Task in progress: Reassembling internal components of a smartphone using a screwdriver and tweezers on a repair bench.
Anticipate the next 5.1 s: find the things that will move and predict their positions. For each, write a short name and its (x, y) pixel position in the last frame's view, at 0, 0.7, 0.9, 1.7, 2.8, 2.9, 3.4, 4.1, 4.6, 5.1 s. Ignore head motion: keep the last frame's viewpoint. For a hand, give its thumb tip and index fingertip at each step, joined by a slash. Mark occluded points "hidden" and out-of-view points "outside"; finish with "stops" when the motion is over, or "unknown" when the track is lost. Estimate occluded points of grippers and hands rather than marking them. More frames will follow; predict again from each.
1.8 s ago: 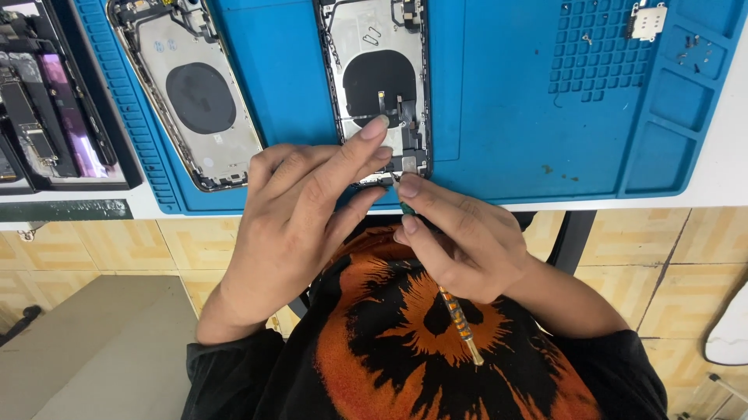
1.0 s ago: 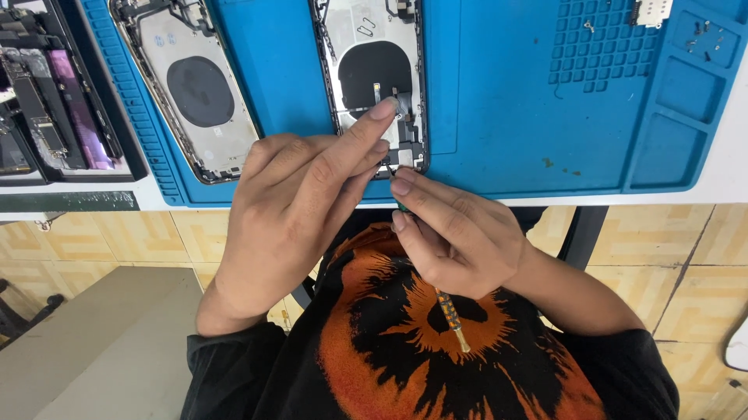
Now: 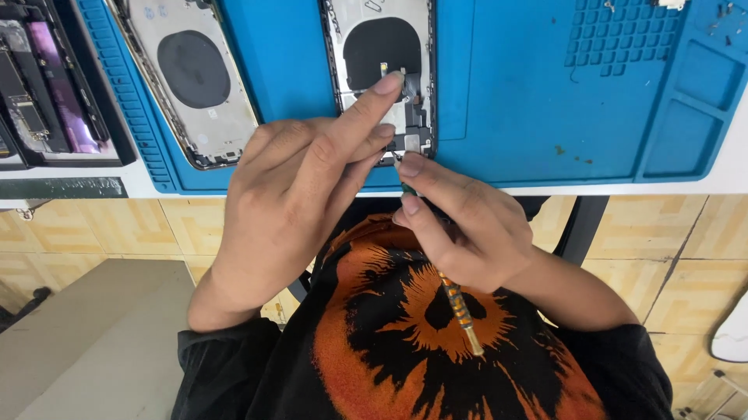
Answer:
orange patterned precision screwdriver: (437, 257) (438, 252) (443, 254) (441, 254) (465, 263) (484, 272) (491, 267) (476, 254) (457, 256) (468, 266)
left hand: (385, 145)/(380, 96) (400, 154)/(415, 109) (403, 155)/(421, 108) (408, 163)/(407, 150) (412, 164)/(411, 152) (411, 162)/(414, 147) (424, 156)/(425, 141) (414, 159)/(404, 123) (409, 162)/(411, 119) (418, 166)/(430, 126)
right hand: (400, 197)/(408, 193) (406, 205)/(419, 185) (410, 206)/(421, 189) (407, 205)/(419, 195) (426, 220)/(432, 213) (436, 228)/(447, 220) (437, 220)/(452, 206) (427, 208)/(437, 195) (419, 206)/(421, 206) (418, 216)/(429, 208)

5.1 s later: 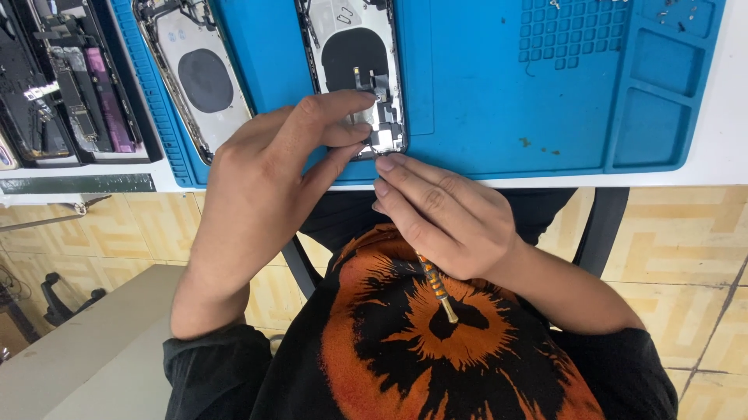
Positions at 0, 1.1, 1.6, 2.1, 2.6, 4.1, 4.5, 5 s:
orange patterned precision screwdriver: (415, 239) (439, 238) (449, 236) (442, 221) (430, 226) (424, 212) (437, 221) (439, 224)
left hand: (368, 148)/(363, 106) (372, 143)/(369, 108) (381, 132)/(381, 115) (383, 135)/(372, 116) (367, 146)/(346, 96) (372, 145)/(367, 106) (379, 148)/(371, 98) (378, 140)/(378, 114)
right hand: (371, 193)/(377, 184) (398, 199)/(402, 190) (407, 196)/(410, 186) (406, 183)/(402, 172) (386, 186)/(383, 169) (394, 175)/(383, 168) (397, 182)/(395, 173) (397, 183)/(391, 171)

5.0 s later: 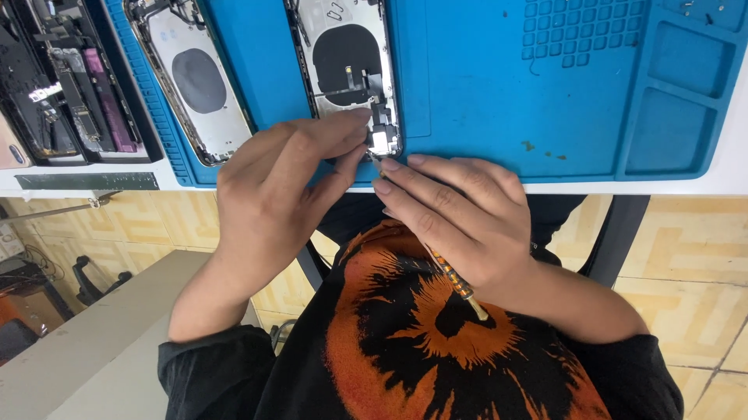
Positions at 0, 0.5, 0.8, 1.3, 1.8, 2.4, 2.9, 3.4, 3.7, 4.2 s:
orange patterned precision screwdriver: (427, 239) (425, 232) (420, 229) (415, 231) (415, 234) (425, 254) (415, 281) (425, 288) (427, 290) (431, 299)
tiny black phone component: hidden hidden hidden hidden hidden hidden hidden (235, 123) outside outside
left hand: (364, 147)/(360, 123) (361, 147)/(342, 131) (361, 144)/(337, 129) (356, 156)/(334, 123) (358, 149)/(343, 129) (356, 161)/(335, 153) (341, 173)/(319, 189) (251, 116)/(111, 52) outside outside
right hand: (383, 194)/(376, 182) (379, 188)/(372, 174) (377, 183)/(368, 171) (370, 183)/(364, 173) (369, 184)/(362, 176) (384, 210)/(366, 201) (365, 229)/(348, 222) (374, 234)/(357, 229) (378, 242)/(359, 240) (379, 253)/(362, 249)

